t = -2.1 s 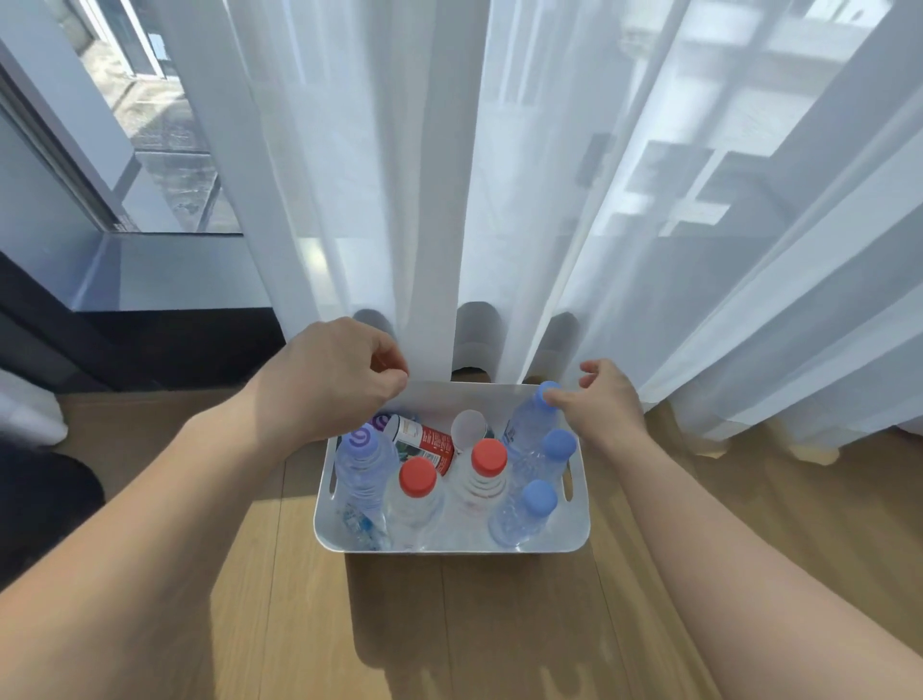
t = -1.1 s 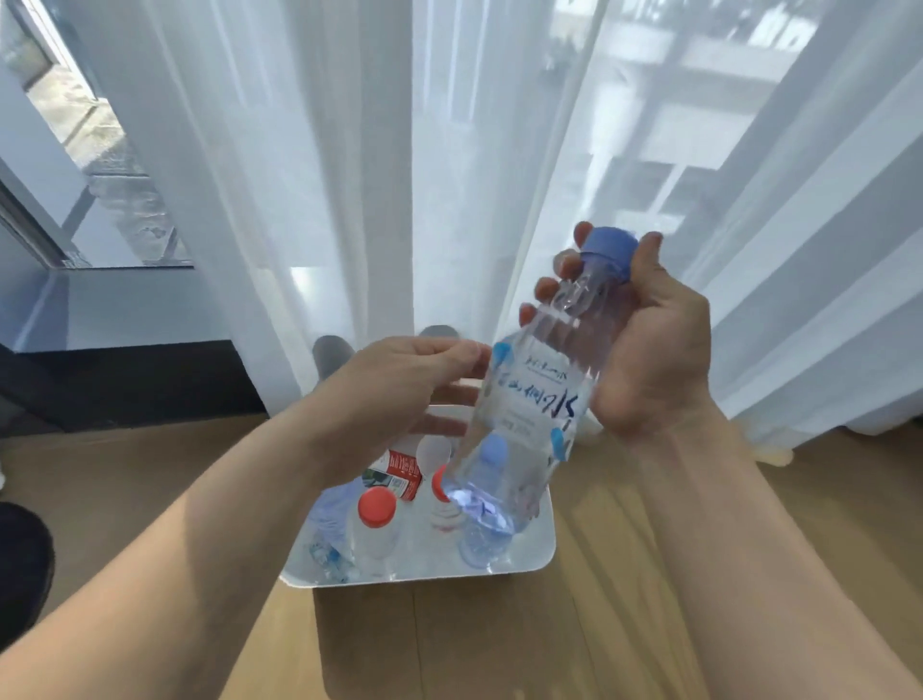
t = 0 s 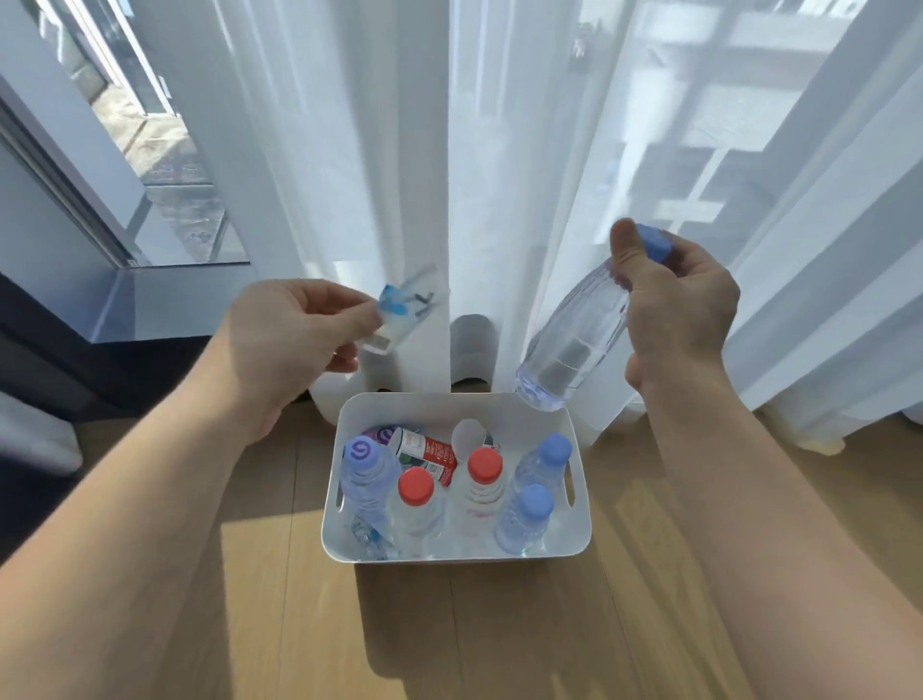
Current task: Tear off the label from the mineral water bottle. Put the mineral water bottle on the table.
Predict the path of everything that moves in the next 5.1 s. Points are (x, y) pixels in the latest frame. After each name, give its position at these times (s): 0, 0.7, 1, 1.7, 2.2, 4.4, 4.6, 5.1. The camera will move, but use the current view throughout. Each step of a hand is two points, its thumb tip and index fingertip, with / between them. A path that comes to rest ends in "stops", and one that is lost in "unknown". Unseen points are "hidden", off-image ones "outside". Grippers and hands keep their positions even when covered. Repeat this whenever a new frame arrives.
smooth clear bottle with blue cap: (588, 320) (545, 396) (531, 428) (529, 416) (529, 416) hidden hidden hidden
left hand: (380, 312)/(380, 314) (345, 373)/(358, 378) (387, 476)/(381, 439) (410, 545)/(429, 464) (444, 531)/(427, 484) unknown
right hand: (622, 218)/(630, 231) (533, 363)/(548, 346) (539, 410)/(541, 385) (495, 520)/(460, 454) (466, 523)/(463, 471) unknown

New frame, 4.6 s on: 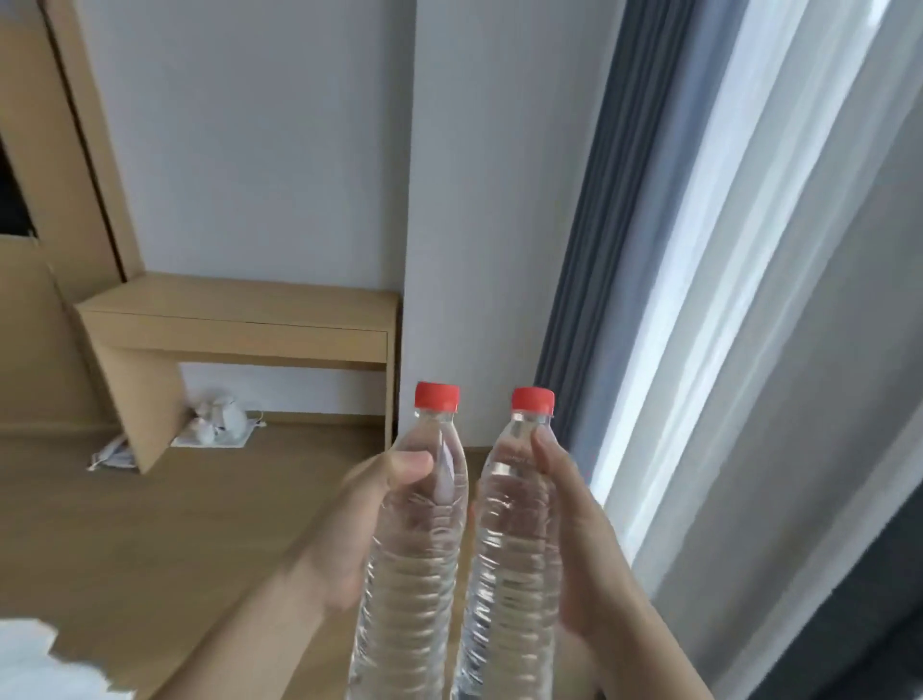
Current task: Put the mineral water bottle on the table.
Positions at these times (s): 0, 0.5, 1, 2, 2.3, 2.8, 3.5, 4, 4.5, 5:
ribbed clear bottle with red cap: (412, 551) outside (87, 280) (145, 221) (172, 216) (202, 222) (216, 231) hidden hidden hidden
ribbed clear bottle with red cap: (513, 556) (120, 355) (160, 279) (171, 223) (192, 217) (223, 236) (228, 232) (218, 219) hidden hidden
left hand: (438, 476)/(459, 468) (21, 303)/(67, 312) (89, 252)/(99, 256) (161, 224)/(162, 224) (185, 219)/(180, 222) (216, 235)/(211, 225) (226, 240)/(219, 234) (228, 209)/(227, 207) (302, 211)/(300, 208) (329, 275)/(328, 272)
right hand: (529, 437)/(488, 473) (150, 278)/(138, 305) (142, 238)/(138, 260) (166, 217)/(170, 222) (183, 215)/(190, 218) (217, 238)/(224, 236) (232, 238)/(243, 235) (241, 208)/(245, 207) (312, 208)/(312, 206) (313, 297)/(311, 288)

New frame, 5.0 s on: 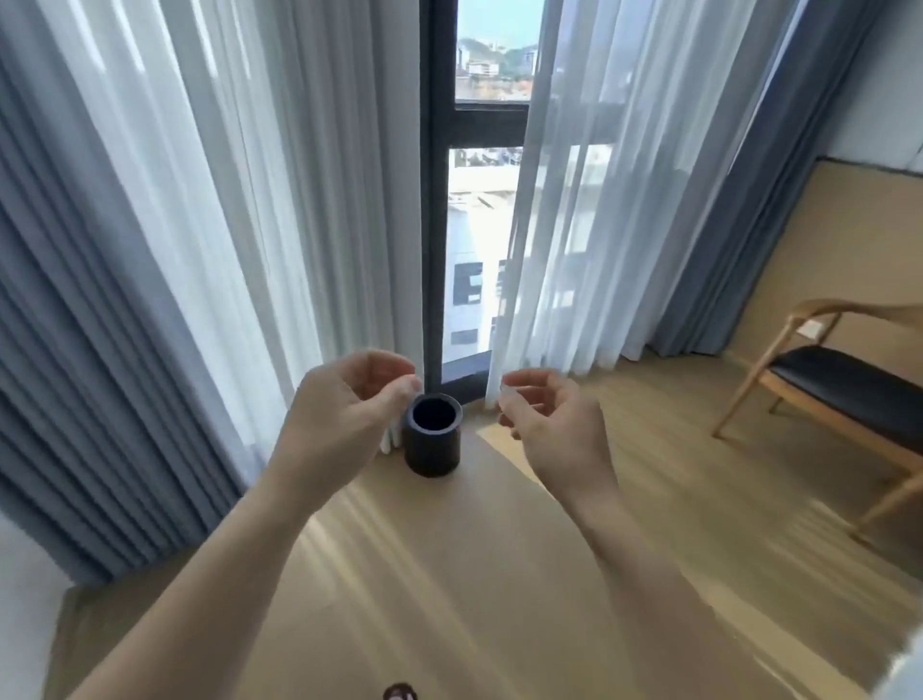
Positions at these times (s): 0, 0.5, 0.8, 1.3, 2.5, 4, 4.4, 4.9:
wide ribbed bottle with purple logo cap: hidden (518, 400) (518, 400) (518, 400) (518, 400) (576, 179) (583, 169) (631, 183)
smooth clear bottle with blue cap: hidden (555, 396) (555, 396) (555, 396) (555, 396) (592, 175) (599, 162) (620, 171)
left hand: (417, 381)/(420, 376) (527, 248)/(532, 246) (562, 238)/(565, 234) (576, 227)/(577, 227) (535, 372)/(526, 369) (585, 160)/(573, 166) (578, 131)/(573, 140) (633, 123)/(622, 135)
right hand: (499, 387)/(498, 380) (600, 270)/(597, 261) (620, 258)/(618, 251) (611, 235)/(609, 229) (563, 372)/(561, 371) (586, 164)/(579, 169) (589, 139)/(576, 147) (615, 136)/(603, 150)

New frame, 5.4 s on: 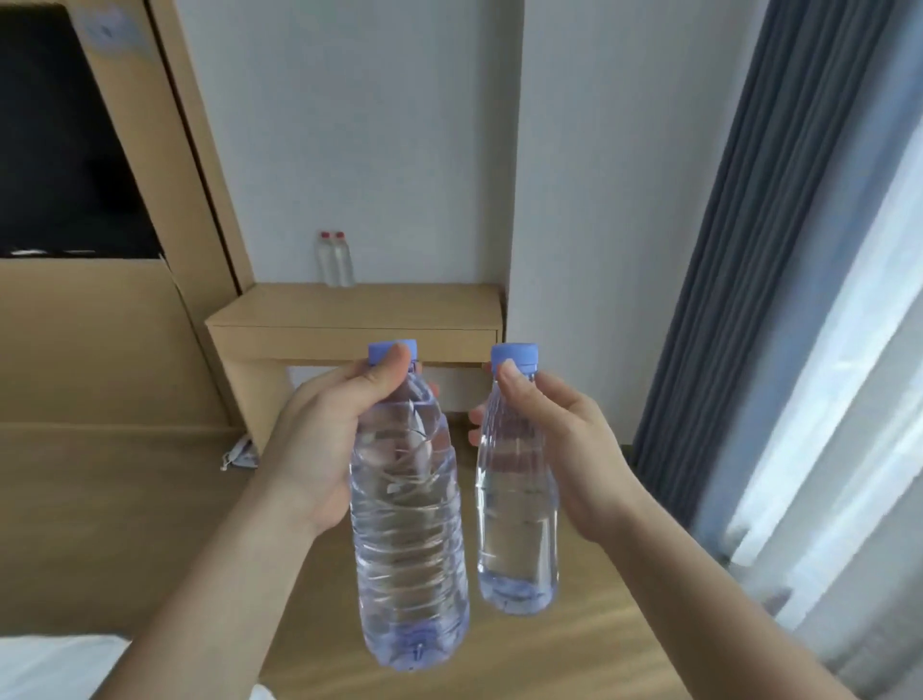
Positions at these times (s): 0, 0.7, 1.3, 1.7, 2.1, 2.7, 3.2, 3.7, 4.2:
wide ribbed bottle with purple logo cap: (407, 508) (353, 302) (302, 259) (265, 234) (275, 247) (298, 246) (311, 251) (310, 250) (304, 247)
smooth clear bottle with blue cap: (516, 479) (402, 303) (332, 265) (292, 245) (297, 249) (315, 249) (325, 256) (326, 255) (315, 242)
left hand: (412, 359)/(431, 378) (337, 250)/(345, 266) (302, 236)/(307, 243) (275, 224)/(278, 226) (285, 242)/(284, 244) (307, 246)/(308, 248) (319, 253)/(320, 252) (319, 251)/(321, 249) (320, 225)/(321, 222)
right hand: (507, 376)/(478, 393) (384, 255)/(382, 266) (318, 246)/(317, 246) (283, 236)/(283, 230) (291, 241)/(294, 240) (315, 248)/(319, 248) (328, 259)/(334, 259) (330, 259)/(337, 257) (336, 233)/(346, 236)

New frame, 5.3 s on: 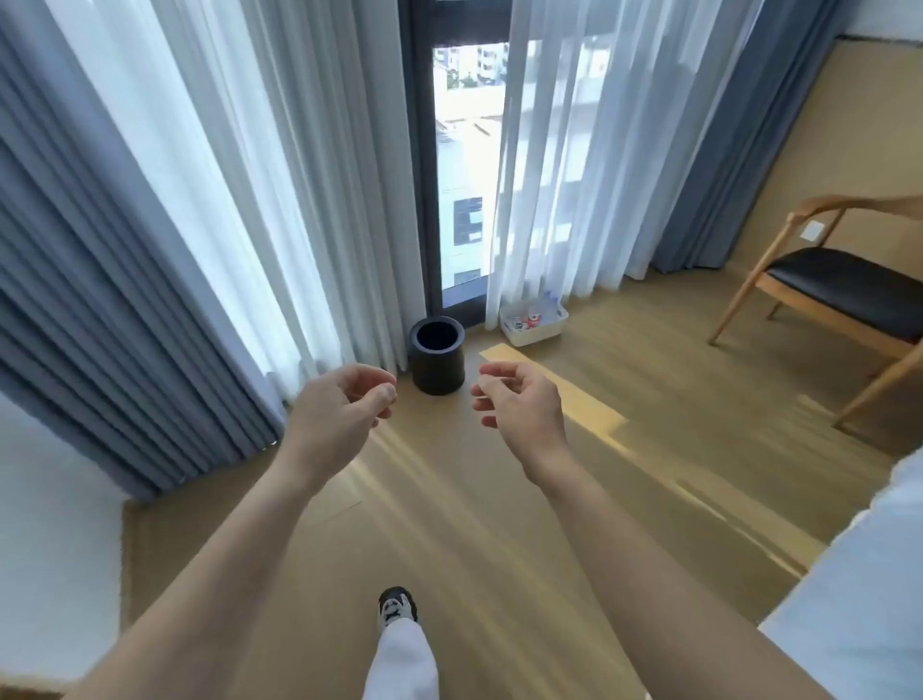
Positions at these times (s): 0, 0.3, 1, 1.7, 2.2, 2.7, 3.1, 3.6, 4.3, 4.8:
smooth clear bottle with blue cap: hidden (547, 302) (547, 302) (547, 302) (547, 302) (547, 302) (547, 302) (547, 302) (549, 292) (580, 198)
smooth clear bottle with blue cap: hidden (552, 310) (552, 310) (552, 310) (552, 310) (552, 310) (552, 310) (552, 310) (561, 306) (601, 205)
left hand: (390, 387)/(399, 386) (457, 258)/(464, 257) (542, 172)/(550, 171) (590, 158)/(598, 154) (591, 125)/(597, 122) (602, 117)/(605, 119) (585, 150)/(588, 152) (564, 263)/(559, 265) (556, 289)/(551, 290) (583, 193)/(582, 190)
right hand: (486, 374)/(478, 370) (519, 265)/(515, 260) (583, 189)/(579, 184) (628, 169)/(625, 166) (615, 136)/(612, 132) (615, 125)/(613, 123) (605, 153)/(602, 153) (579, 266)/(576, 269) (562, 300)/(563, 299) (600, 195)/(603, 191)

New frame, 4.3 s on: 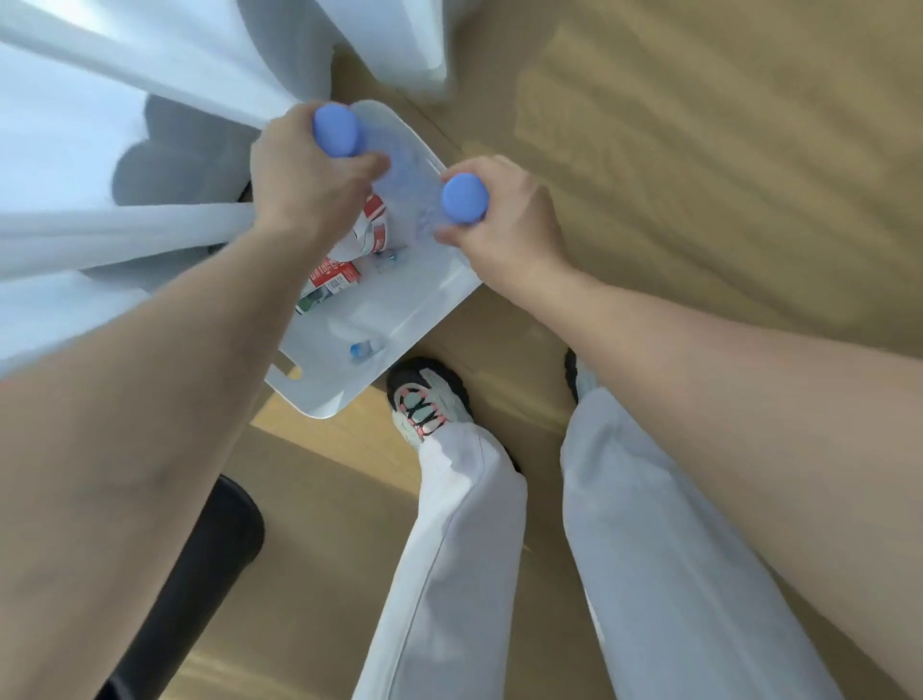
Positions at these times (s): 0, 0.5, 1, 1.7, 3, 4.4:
smooth clear bottle with blue cap: (353, 152) hidden hidden hidden hidden outside
smooth clear bottle with blue cap: (447, 209) hidden hidden hidden hidden outside

